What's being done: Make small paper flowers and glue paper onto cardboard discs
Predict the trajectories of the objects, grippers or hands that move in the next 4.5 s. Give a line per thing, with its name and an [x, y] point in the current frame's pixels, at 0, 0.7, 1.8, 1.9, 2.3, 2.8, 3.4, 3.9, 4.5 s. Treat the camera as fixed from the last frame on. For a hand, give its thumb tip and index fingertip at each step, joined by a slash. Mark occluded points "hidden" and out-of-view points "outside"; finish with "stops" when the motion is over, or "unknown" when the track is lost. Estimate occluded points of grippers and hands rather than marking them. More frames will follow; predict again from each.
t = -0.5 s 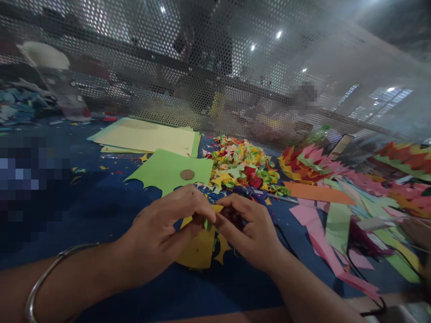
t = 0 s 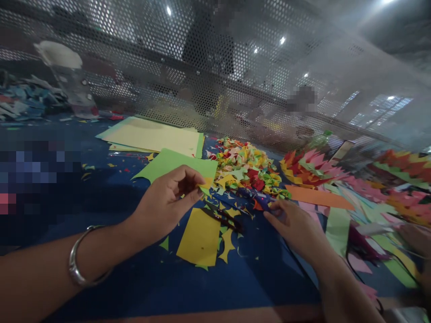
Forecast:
blue hot glue gun: [259, 199] [297, 199] [260, 199] [259, 201] [255, 206] [256, 208] [255, 207] [255, 192] [252, 192]
right hand: [266, 212]/[270, 210] [308, 207]/[295, 205] [247, 211]/[243, 210] [245, 210]/[242, 205] [244, 218]/[243, 208] [250, 227]/[245, 220] [245, 219]/[244, 210] [246, 199]/[262, 223] [246, 194]/[257, 211]

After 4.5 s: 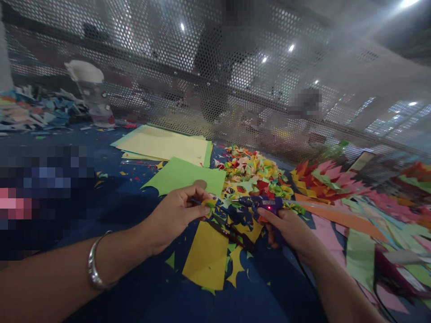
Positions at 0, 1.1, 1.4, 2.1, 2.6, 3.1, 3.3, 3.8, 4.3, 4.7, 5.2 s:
small yellow and green paper flower piece: [210, 205] [213, 215] [215, 217] [217, 218] [220, 214] [220, 218] [220, 218] [224, 218] [221, 222] [218, 217] [214, 206]
left hand: [214, 208]/[212, 204] [215, 220]/[214, 214] [218, 224]/[218, 211] [217, 219]/[218, 212] [220, 207]/[215, 205] [224, 213]/[218, 209] [223, 211]/[218, 209] [224, 214]/[223, 213] [218, 217]/[222, 215] [213, 213]/[219, 199] [215, 205]/[208, 200]
right hand: [256, 209]/[268, 228] [222, 218]/[219, 221] [225, 218]/[223, 226] [226, 224]/[224, 231] [227, 224]/[225, 229] [225, 225]/[222, 231] [225, 227]/[224, 231] [228, 224]/[229, 229] [230, 223]/[228, 229] [228, 225]/[228, 229] [273, 221]/[277, 224]

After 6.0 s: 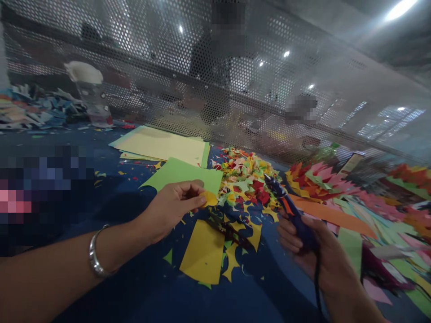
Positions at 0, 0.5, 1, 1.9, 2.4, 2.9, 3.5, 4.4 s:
small yellow and green paper flower piece: [209, 198] [211, 205] [212, 213] [211, 216] [212, 216] [213, 216] [214, 213] [217, 209]
blue hot glue gun: [290, 208] [284, 212] [261, 221] [254, 228] [255, 227] [260, 224] [263, 213] [242, 208]
left hand: [209, 198]/[204, 201] [211, 204]/[202, 200] [210, 211]/[205, 206] [210, 215]/[208, 213] [209, 215]/[208, 213] [208, 216]/[209, 216] [214, 213]/[213, 209] [215, 199]/[210, 207]
right hand: [298, 218]/[288, 224] [285, 219]/[282, 228] [251, 235]/[256, 249] [247, 239]/[245, 248] [248, 242]/[241, 243] [248, 235]/[248, 249] [257, 220]/[270, 245] [236, 222]/[239, 227]

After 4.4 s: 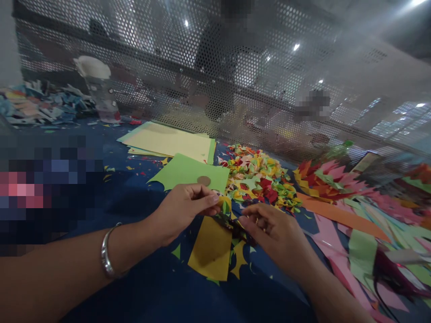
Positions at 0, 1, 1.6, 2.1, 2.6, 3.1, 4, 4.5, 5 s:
small yellow and green paper flower piece: [225, 205] [225, 210] [226, 211] [230, 208] [230, 212] [229, 216] [222, 218] [206, 210] hidden
yellow paper sheet: [211, 249] [211, 249] [211, 249] [211, 249] [211, 249] [210, 253] [204, 284] stops
small black snips: [237, 230] [237, 230] [237, 230] [237, 230] [237, 230] [237, 230] [237, 230] [228, 225] [243, 215]
left hand: [224, 196]/[218, 204] [226, 210]/[220, 202] [230, 215]/[219, 220] [232, 211]/[222, 218] [206, 232]/[204, 220] [208, 233]/[205, 230] [221, 219]/[220, 216] [202, 209]/[210, 206] [208, 214]/[210, 211]
right hand: [245, 220]/[247, 225] [231, 211]/[231, 225] [231, 214]/[232, 225] [234, 214]/[238, 226] [234, 217]/[239, 227] [234, 221]/[236, 230] [229, 223]/[231, 229] [235, 229]/[236, 230] [241, 213]/[246, 219]

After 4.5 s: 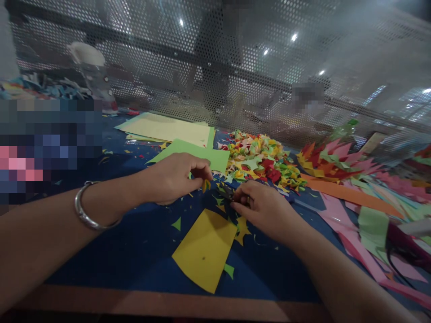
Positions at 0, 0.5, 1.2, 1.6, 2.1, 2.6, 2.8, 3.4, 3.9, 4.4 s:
small black snips: [229, 196] [244, 180] [249, 172] [249, 173] [248, 173] [253, 165] [263, 159] [266, 163] [255, 165] [249, 168]
left hand: [201, 183]/[210, 182] [208, 188]/[210, 187] [214, 210]/[213, 198] [222, 181]/[211, 187] [223, 167]/[204, 176] [210, 157]/[210, 159] [215, 151]/[200, 167] [206, 192]/[206, 197] [206, 218]/[207, 219] [205, 215]/[207, 218]
right hand: [237, 204]/[238, 205] [242, 184]/[247, 191] [252, 172]/[250, 181] [251, 174]/[253, 175] [253, 169]/[248, 172] [254, 164]/[252, 174] [262, 159]/[264, 171] [265, 157]/[267, 170] [252, 164]/[250, 166] [246, 169]/[244, 168]

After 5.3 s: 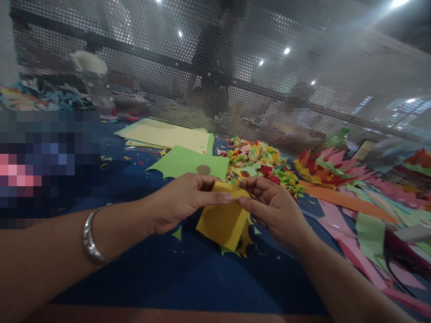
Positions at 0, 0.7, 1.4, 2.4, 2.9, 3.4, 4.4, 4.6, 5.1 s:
yellow paper sheet: [224, 216] [209, 190] [211, 193] [212, 201] [212, 204] [211, 207] [213, 214] stops
left hand: [236, 199]/[236, 194] [223, 177]/[224, 177] [227, 182]/[224, 182] [230, 188]/[224, 187] [230, 190]/[225, 191] [230, 193]/[226, 192] [235, 198]/[230, 197] [234, 199]/[230, 202] [234, 190]/[232, 197]
right hand: [237, 198]/[237, 190] [241, 189]/[241, 191] [240, 192]/[240, 196] [240, 193]/[243, 202] [239, 193]/[242, 203] stops

